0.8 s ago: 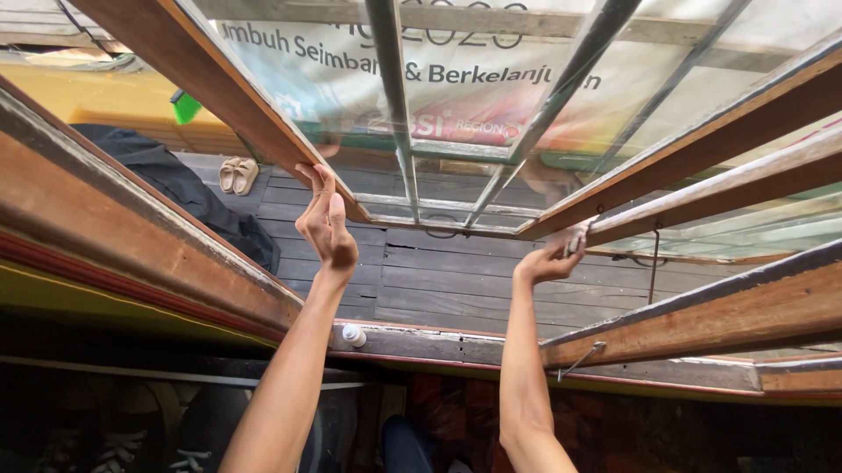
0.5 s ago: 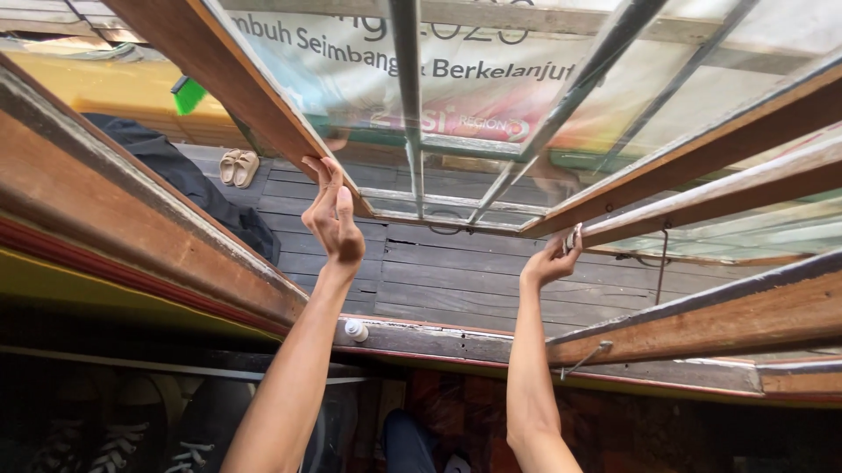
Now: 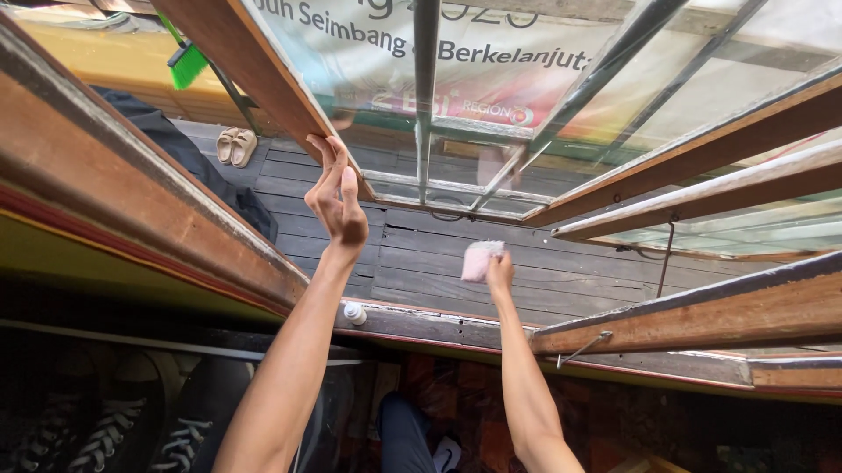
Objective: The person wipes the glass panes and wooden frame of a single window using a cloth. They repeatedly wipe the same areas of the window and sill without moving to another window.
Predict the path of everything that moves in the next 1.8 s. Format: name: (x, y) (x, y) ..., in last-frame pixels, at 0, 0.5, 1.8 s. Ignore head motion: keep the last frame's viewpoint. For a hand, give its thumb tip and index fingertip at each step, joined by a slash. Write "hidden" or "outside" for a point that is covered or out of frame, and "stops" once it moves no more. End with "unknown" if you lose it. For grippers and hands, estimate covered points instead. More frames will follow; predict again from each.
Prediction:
small pale pink cloth: (480, 260) (393, 318) (412, 311)
right hand: (494, 257)/(495, 253) (385, 334)/(395, 311) (402, 302)/(416, 298)

